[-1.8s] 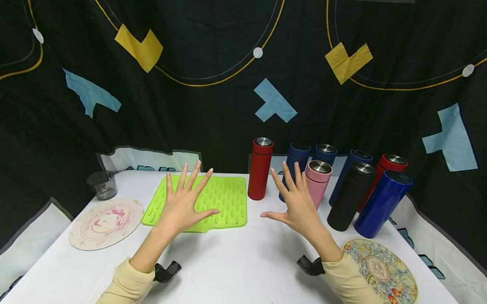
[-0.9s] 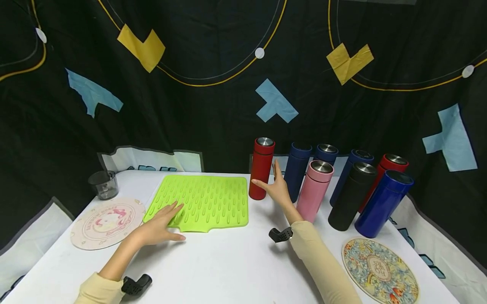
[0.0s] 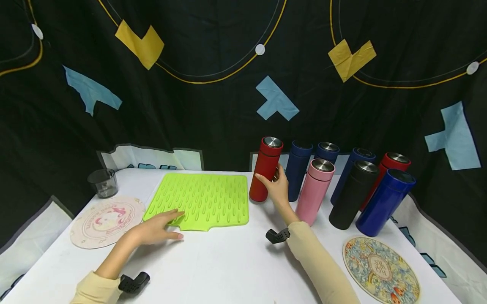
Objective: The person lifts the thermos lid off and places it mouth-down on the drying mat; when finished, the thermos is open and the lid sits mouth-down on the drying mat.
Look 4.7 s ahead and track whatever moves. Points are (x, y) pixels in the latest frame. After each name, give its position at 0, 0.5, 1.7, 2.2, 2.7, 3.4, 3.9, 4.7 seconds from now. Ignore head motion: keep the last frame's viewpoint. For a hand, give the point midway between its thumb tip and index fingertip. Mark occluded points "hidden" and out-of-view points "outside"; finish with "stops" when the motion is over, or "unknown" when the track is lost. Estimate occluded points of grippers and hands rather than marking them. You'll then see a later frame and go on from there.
red thermos body: (263, 176) (269, 185) (264, 209) (266, 215) (264, 204) (270, 205) stops
red thermos lid with steel top: (272, 145) (277, 152) (232, 199) (230, 197) (231, 191) (235, 197) (233, 193) (232, 193)
left hand: (180, 222) (199, 199) (234, 200) (232, 199) (233, 192) (235, 198) (235, 194) (233, 193)
right hand: (259, 167) (264, 176) (252, 208) (251, 212) (252, 206) (257, 206) stops

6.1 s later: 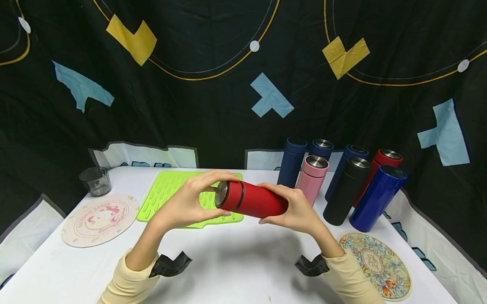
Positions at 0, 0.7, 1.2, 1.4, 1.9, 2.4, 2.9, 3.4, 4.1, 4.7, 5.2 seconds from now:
red thermos body: (266, 203) (272, 197) (268, 204) (269, 200) (263, 190) (261, 180) (258, 170) (255, 163) (251, 161) (252, 160) (255, 160)
red thermos lid with steel top: (228, 194) (228, 188) (228, 195) (226, 191) (208, 180) (175, 185) (160, 181) (163, 177) (164, 182) stops
left hand: (229, 196) (228, 190) (228, 197) (225, 190) (207, 180) (175, 184) (160, 179) (163, 177) (162, 180) stops
right hand: (253, 203) (255, 198) (253, 206) (254, 201) (254, 195) (252, 179) (249, 165) (249, 156) (249, 154) (250, 157) (253, 156)

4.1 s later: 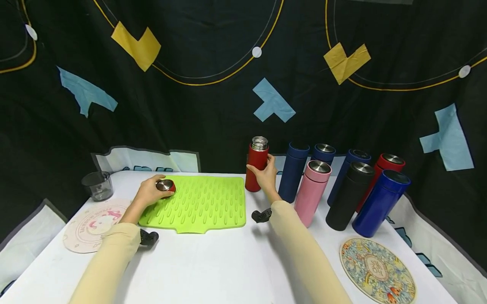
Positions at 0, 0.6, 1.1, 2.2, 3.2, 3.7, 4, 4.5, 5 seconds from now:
pink thermos body: (309, 198) (309, 198) (309, 198) (309, 198) (310, 201) (310, 201) (308, 203) (298, 200) (277, 198)
pink thermos lid with steel top: (319, 171) (319, 171) (319, 171) (319, 171) (319, 170) (319, 171) (313, 171) (297, 167) (260, 170)
left hand: (164, 184) (163, 186) (162, 186) (185, 219) (186, 224) (187, 220) (194, 215) (213, 201) (229, 183)
right hand: (251, 158) (252, 161) (256, 161) (290, 199) (310, 189) (308, 188) (305, 188) (292, 186) (266, 187)

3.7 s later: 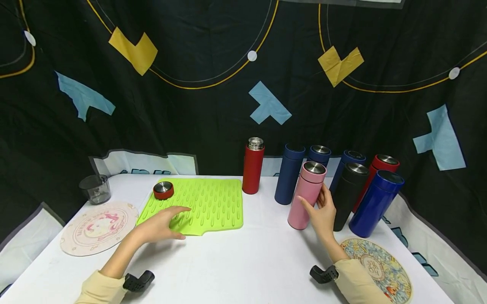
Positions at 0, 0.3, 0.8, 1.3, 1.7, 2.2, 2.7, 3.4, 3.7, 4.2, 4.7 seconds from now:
pink thermos body: (304, 201) (303, 203) (291, 199) (271, 198) (262, 196) (257, 202) (258, 204) (260, 201) (260, 201) (266, 211) (264, 202)
pink thermos lid with steel top: (314, 171) (309, 172) (292, 168) (256, 171) (241, 181) (232, 193) (229, 194) (229, 189) (230, 190) (232, 198) (232, 191)
left hand: (184, 222) (191, 216) (209, 203) (224, 184) (229, 185) (233, 194) (230, 195) (230, 191) (230, 192) (232, 199) (231, 192)
right hand: (304, 189) (301, 189) (288, 186) (261, 188) (250, 194) (245, 202) (244, 203) (245, 201) (246, 202) (250, 208) (249, 203)

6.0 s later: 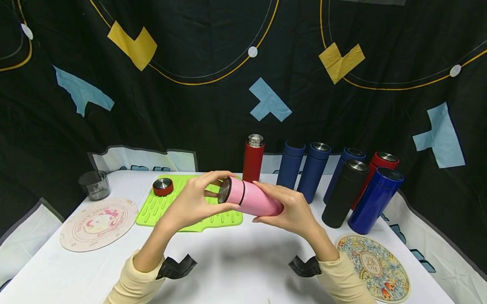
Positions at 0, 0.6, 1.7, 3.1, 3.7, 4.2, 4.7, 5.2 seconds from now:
pink thermos body: (263, 201) (269, 210) (265, 205) (265, 203) (266, 198) (264, 193) (265, 191) (265, 188)
pink thermos lid with steel top: (230, 191) (233, 195) (232, 195) (233, 194) (232, 187) (224, 181) (208, 177) (193, 176)
left hand: (230, 192) (232, 197) (230, 196) (231, 194) (228, 186) (221, 181) (204, 178) (191, 176)
right hand: (249, 203) (251, 206) (252, 205) (252, 204) (251, 199) (254, 195) (256, 190) (256, 181)

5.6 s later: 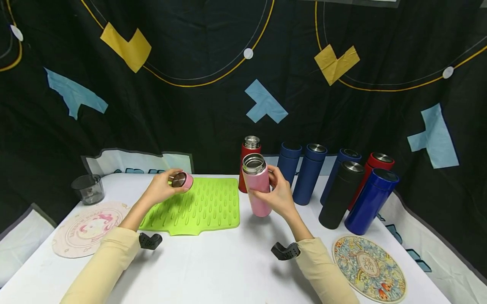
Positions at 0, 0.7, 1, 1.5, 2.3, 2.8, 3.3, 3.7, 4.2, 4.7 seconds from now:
pink thermos body: (258, 187) (253, 179) stops
left hand: (179, 180) (177, 184) (178, 184) (179, 185) (179, 183) (178, 191) (179, 209) (176, 219) unknown
right hand: (251, 179) (251, 168) (250, 169) (249, 167) (248, 171) (256, 174) (277, 173) (283, 169) stops

